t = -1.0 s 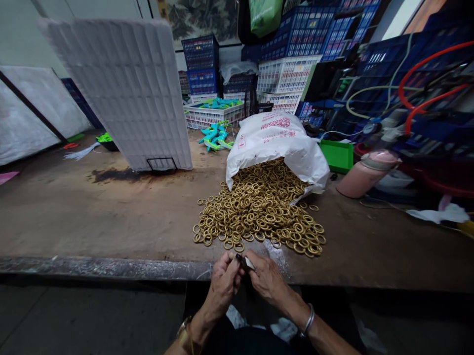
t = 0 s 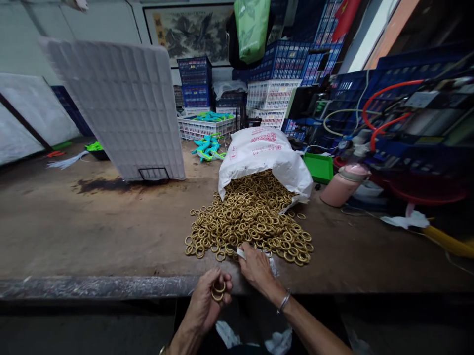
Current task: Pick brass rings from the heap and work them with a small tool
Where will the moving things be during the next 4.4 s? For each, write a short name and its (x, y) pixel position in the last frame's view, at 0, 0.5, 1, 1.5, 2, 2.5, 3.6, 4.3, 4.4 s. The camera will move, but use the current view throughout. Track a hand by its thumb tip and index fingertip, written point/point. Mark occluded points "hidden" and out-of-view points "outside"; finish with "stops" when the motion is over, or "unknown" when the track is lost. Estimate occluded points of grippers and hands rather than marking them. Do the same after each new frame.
small knife with white handle: (240, 252) (256, 253) (250, 258) (251, 259) (241, 273) (233, 252) (250, 259) stops
brass ring: hidden (243, 263) (239, 267) (238, 270) (235, 271) hidden hidden hidden hidden
left hand: (219, 267)/(221, 279) (239, 269)/(241, 260) (240, 271)/(245, 278) (237, 270)/(237, 281) (234, 270)/(234, 283) (219, 268)/(222, 276) (238, 273)/(246, 267) (235, 266)/(239, 277) (234, 266)/(237, 277)
right hand: (244, 256)/(241, 254) (246, 261)/(249, 260) (240, 260)/(241, 268) (241, 261)/(243, 271) (248, 280)/(239, 278) (236, 255)/(230, 247) (238, 268)/(241, 275) (237, 261)/(240, 275) (237, 261)/(240, 276)

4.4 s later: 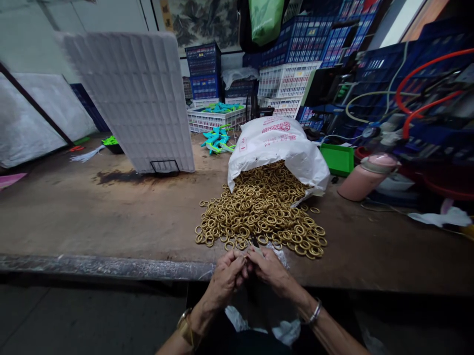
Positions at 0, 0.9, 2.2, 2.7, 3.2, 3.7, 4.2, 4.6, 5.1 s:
small knife with white handle: (257, 249) (248, 258) (257, 243) (260, 246) (258, 251) (253, 252) (247, 263) (247, 257) (241, 243)
left hand: (244, 255)/(247, 266) (243, 262)/(242, 273) (235, 250)/(236, 255) (244, 261)/(251, 252) (245, 261)/(249, 265) (242, 257)/(244, 269) (240, 254)/(239, 265) (241, 261)/(242, 271) (231, 259)/(235, 265)
right hand: (246, 251)/(250, 265) (256, 266)/(248, 264) (252, 242)/(251, 250) (248, 254)/(248, 254) (246, 253)/(247, 266) (242, 254)/(245, 270) (250, 268)/(245, 271) (257, 267)/(248, 263) (245, 245)/(243, 243)

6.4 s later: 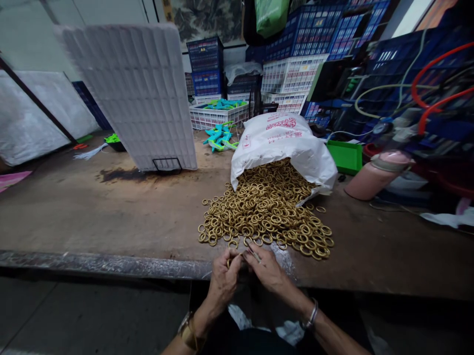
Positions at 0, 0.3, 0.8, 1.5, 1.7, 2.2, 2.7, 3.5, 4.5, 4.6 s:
small knife with white handle: (254, 253) (256, 250) (255, 251) (247, 261) (254, 245) (233, 242) (251, 253) (254, 254) (247, 260) (246, 260)
bunch of brass rings: (229, 264) (229, 265) (229, 266) (227, 267) (227, 277) (216, 278) (227, 277) hidden hidden hidden
brass ring: (241, 255) (243, 257) (243, 259) (240, 262) (245, 269) hidden hidden hidden hidden hidden
left hand: (243, 255)/(244, 262) (244, 257)/(247, 266) (243, 258)/(242, 268) (243, 259)/(242, 269) (239, 267)/(243, 276) (218, 255)/(223, 259) (230, 252)/(233, 254) (243, 257)/(243, 268) (239, 255)/(239, 267) (240, 256)/(239, 268)
right hand: (244, 252)/(246, 261) (246, 250)/(248, 261) (246, 250)/(246, 258) (260, 265)/(249, 259) (262, 252)/(255, 250) (240, 246)/(236, 243) (247, 254)/(243, 253) (245, 252)/(247, 260) (251, 266)/(245, 268) (251, 268)/(244, 269)

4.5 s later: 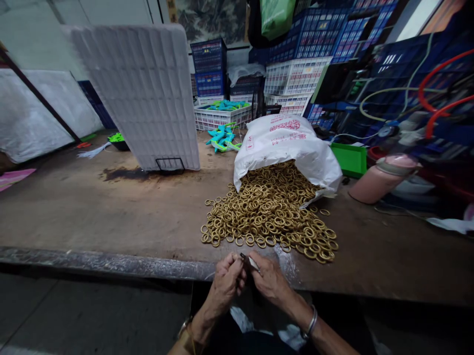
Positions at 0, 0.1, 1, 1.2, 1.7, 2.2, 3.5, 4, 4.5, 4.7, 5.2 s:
small knife with white handle: (250, 261) (250, 261) (235, 246) (238, 247) (264, 241) (257, 247) (248, 264) (251, 234) (243, 228) (246, 228) (266, 227)
bunch of brass rings: hidden hidden (226, 279) (226, 279) (232, 273) (231, 264) hidden (233, 292) (230, 293) (231, 285) (241, 280)
brass ring: hidden hidden hidden hidden (247, 246) (245, 254) (241, 264) hidden hidden hidden hidden
left hand: (243, 257)/(243, 268) (244, 258)/(242, 269) (230, 257)/(233, 263) (231, 258)/(234, 258) (237, 250)/(236, 256) (246, 254)/(246, 262) (242, 259)/(240, 268) (237, 263)/(239, 274) (236, 266)/(239, 269) (239, 261)/(241, 265) (250, 256)/(249, 260)
right hand: (254, 268)/(248, 270) (255, 271)/(247, 271) (246, 246)/(241, 245) (249, 248)/(242, 246) (250, 243)/(255, 251) (247, 248)/(251, 258) (255, 273)/(247, 268) (257, 240)/(250, 233) (251, 231)/(245, 228) (253, 230)/(247, 230) (264, 227)/(261, 231)

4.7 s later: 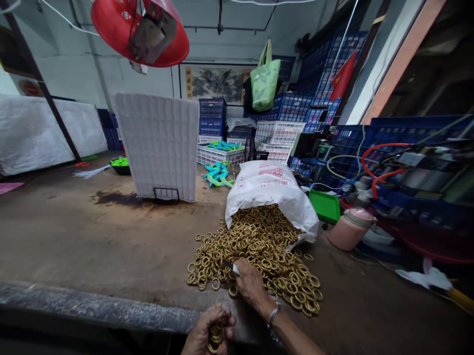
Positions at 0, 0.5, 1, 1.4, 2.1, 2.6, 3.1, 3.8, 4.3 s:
small knife with white handle: (235, 268) (254, 269) (264, 273) (264, 275) (260, 275) (267, 263) (267, 265) (260, 282) (257, 296)
bunch of brass rings: (216, 336) (226, 331) hidden hidden hidden hidden hidden hidden hidden
brass ring: hidden hidden hidden hidden (249, 281) (250, 271) (254, 273) (249, 289) (248, 296)
left hand: (225, 306)/(227, 312) (236, 300)/(235, 307) (242, 299)/(238, 306) (250, 271)/(248, 280) (248, 271)/(245, 277) (246, 271)/(243, 271) (253, 276)/(261, 271) (253, 291)/(252, 300) (248, 288)/(246, 299)
right hand: (241, 272)/(236, 271) (252, 268)/(249, 273) (259, 268)/(260, 278) (258, 269)/(258, 279) (252, 272)/(249, 280) (255, 265)/(252, 267) (255, 270)/(255, 270) (248, 281)/(253, 292) (253, 295)/(252, 303)

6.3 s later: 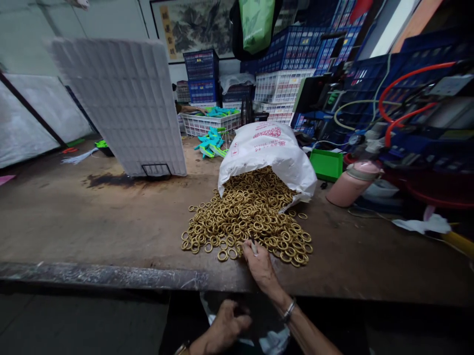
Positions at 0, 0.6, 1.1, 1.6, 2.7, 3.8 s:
small knife with white handle: (254, 248) (252, 253) (239, 263) (251, 251) (245, 253) (243, 254)
brass ring: hidden (238, 262) (231, 254) (236, 253) (234, 254) (238, 265)
right hand: (244, 245)/(244, 252) (241, 255)/(244, 263) (240, 267)/(231, 255) (241, 248)/(238, 253) (235, 250)/(236, 258) (247, 260)/(243, 261)

